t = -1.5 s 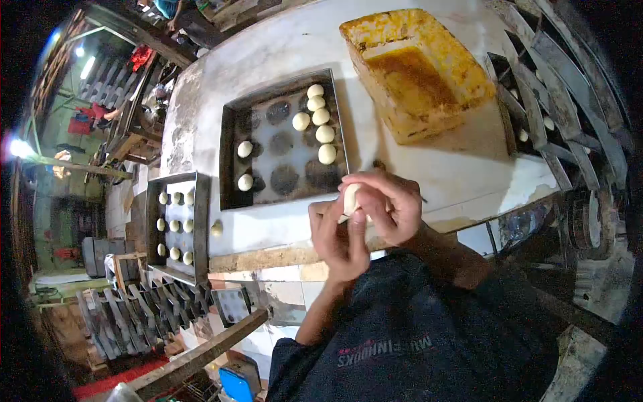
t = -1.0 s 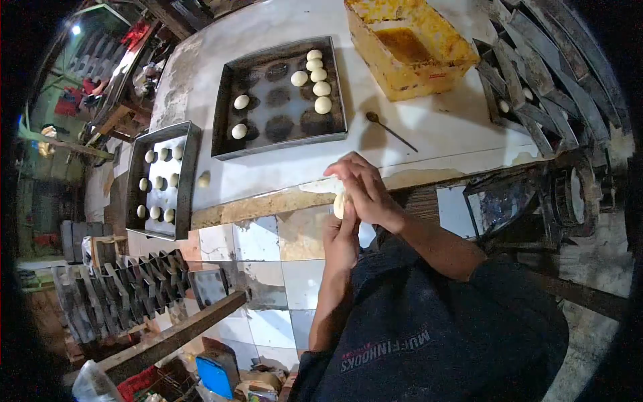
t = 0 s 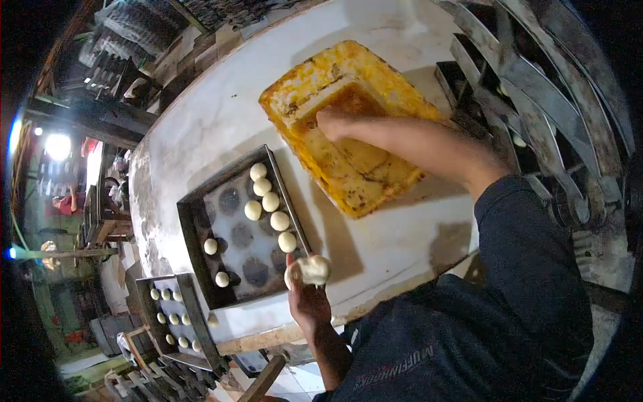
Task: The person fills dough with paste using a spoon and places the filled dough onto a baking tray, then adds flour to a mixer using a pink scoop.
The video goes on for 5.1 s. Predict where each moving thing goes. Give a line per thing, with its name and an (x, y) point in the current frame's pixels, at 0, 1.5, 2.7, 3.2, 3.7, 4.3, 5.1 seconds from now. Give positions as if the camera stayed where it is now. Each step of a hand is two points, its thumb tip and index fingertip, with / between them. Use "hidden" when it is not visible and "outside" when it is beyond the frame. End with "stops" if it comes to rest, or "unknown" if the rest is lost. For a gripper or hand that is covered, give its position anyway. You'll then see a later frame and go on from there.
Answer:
pale dough ball: (308, 271) (306, 327) (290, 390) (260, 363) (243, 284) (237, 233) (237, 233)
pale dough ball: (253, 210) (253, 210) (253, 210) (253, 210) (253, 210) (253, 210) (319, 256)
left hand: (288, 281)/(291, 258) (292, 347)/(291, 325) outside/(281, 383) (274, 381)/(218, 337) (258, 297)/(255, 296) (208, 280)/(200, 270) (314, 303)/(276, 273)
right hand: (326, 127)/(328, 124) (327, 328)/(320, 321) (293, 401)/(284, 394) (264, 366)/(253, 363) (218, 324)/(210, 315) (217, 269)/(207, 247) (308, 308)/(294, 284)

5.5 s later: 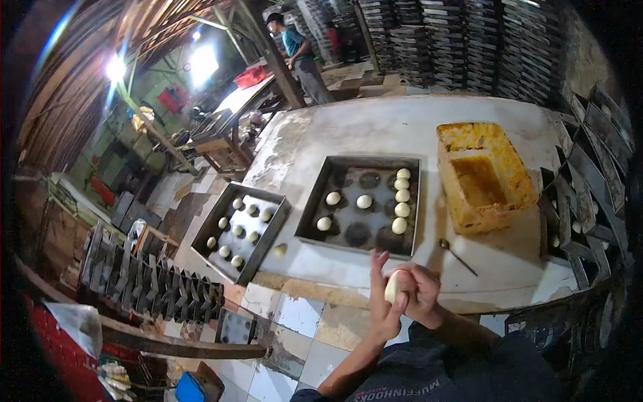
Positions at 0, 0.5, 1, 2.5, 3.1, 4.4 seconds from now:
metal spoon: (458, 257) (458, 257) (470, 225) (459, 240) (456, 254) (456, 254)
pale dough ball: (393, 288) (392, 311) (397, 263) (429, 238) (382, 283) (377, 236)
left hand: (402, 289)/(379, 257) (379, 310)/(391, 306) (402, 243)/(405, 235) (428, 219)/(436, 217) (387, 296)/(371, 274) (401, 220)/(369, 185)
right hand: (399, 273)/(396, 267) (400, 281)/(400, 282) (475, 227)/(475, 222) (472, 253)/(464, 233) (381, 294)/(387, 281) (393, 216)/(390, 205)

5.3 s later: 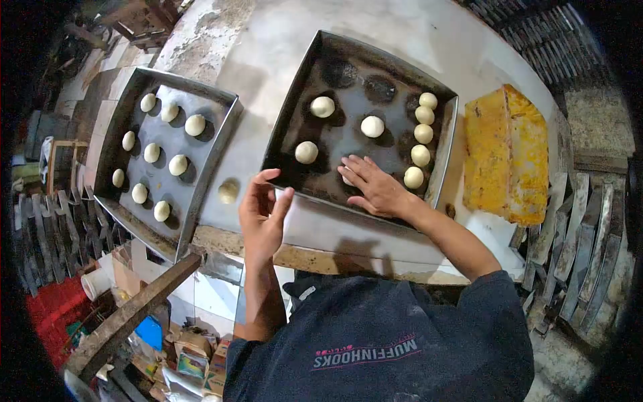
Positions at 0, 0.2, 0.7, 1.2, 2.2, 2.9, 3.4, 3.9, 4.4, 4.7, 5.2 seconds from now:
metal spoon: (451, 213) (451, 213) (451, 213) (451, 213) (480, 226) (507, 210) (526, 197) (460, 226) (453, 233) stops
pale dough ball: (413, 177) (413, 177) (449, 223) (436, 289) (420, 231) (436, 206) (469, 189) (418, 222) (364, 310) (354, 345) (387, 319)
left hand: (298, 193)/(286, 174) (388, 194)/(387, 182) (478, 242)/(483, 212) (476, 337)/(477, 312) (472, 250)/(466, 232) (485, 206)/(470, 188) (521, 202)/(512, 186) (446, 244)/(447, 234) (390, 381)/(371, 360) outside (411, 396)/(430, 370)
right hand: (352, 198)/(346, 168) (443, 203)/(447, 168) (488, 246)/(478, 235) (484, 334)/(488, 322) (496, 243)/(501, 231) (503, 138)/(497, 138) (541, 213)/(535, 211) (464, 240)/(467, 228) (398, 379)/(408, 375) outside/(376, 401) (442, 371)/(457, 364)

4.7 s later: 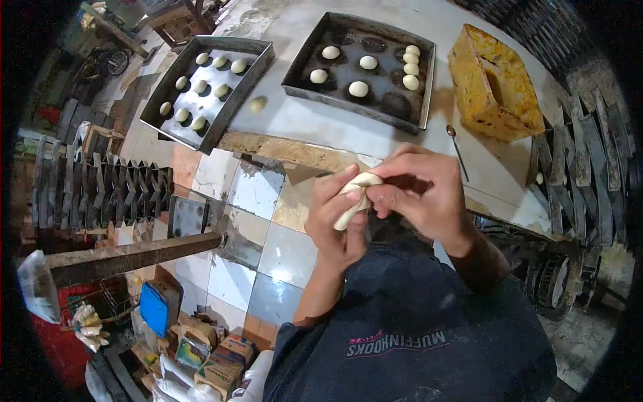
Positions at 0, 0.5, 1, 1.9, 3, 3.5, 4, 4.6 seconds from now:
metal spoon: (457, 152) (457, 152) (457, 152) hidden (409, 88) (457, 145) hidden hidden
pale dough ball: (355, 196) (378, 131) (343, 79) (339, 31) (339, 31) (339, 31) hidden hidden
left hand: (364, 220)/(348, 183) (386, 70)/(412, 85) (394, 28)/(379, 32) (313, 60)/(309, 56) (263, 226)/(260, 227) (307, 336)/(303, 338) (297, 394)/(298, 393) outside
right hand: (372, 208)/(372, 180) (427, 86)/(431, 66) (380, 36)/(377, 36) (337, 28)/(337, 14) (421, 97)/(418, 95) (456, 159)/(462, 143) (267, 372)/(262, 368) outside

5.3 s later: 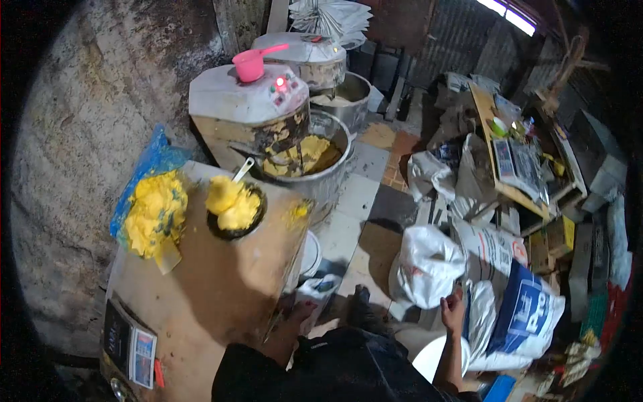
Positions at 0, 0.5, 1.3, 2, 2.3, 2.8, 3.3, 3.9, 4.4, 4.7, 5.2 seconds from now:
pink plastic scoop: (250, 65) (250, 65) (259, 60) (339, 76) (345, 85) (347, 91) (346, 96) (348, 90) (349, 91) (349, 86) (348, 85)
left hand: (316, 306)/(312, 307) (319, 240)/(325, 240) (361, 204)/(361, 205) (372, 160)/(371, 165) (364, 155)/(362, 159) (370, 149)/(371, 152) (370, 152)/(370, 156) (376, 162)/(372, 167) (376, 155)/(373, 163) stops
right hand: (444, 299)/(445, 300) (367, 68)/(367, 69) (276, 44)/(283, 51) (349, 63)/(351, 69) (355, 72)/(357, 77) (354, 76)/(357, 84) (357, 84)/(355, 88) (354, 76)/(362, 83) (357, 78)/(361, 82) (355, 72)/(362, 79) (354, 70)/(362, 78)

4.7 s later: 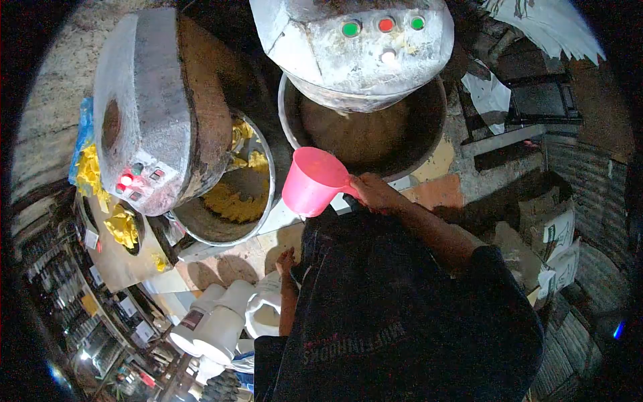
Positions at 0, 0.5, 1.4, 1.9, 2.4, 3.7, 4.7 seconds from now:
pink plastic scoop: (314, 182) (312, 180) (308, 183) (306, 184) (305, 185) stops
right hand: (346, 180)/(357, 195) (344, 176)/(355, 195) (346, 187)/(345, 188) (353, 201)/(340, 183) (351, 201)/(340, 185) (351, 202)/(335, 180) (348, 202)/(341, 191)

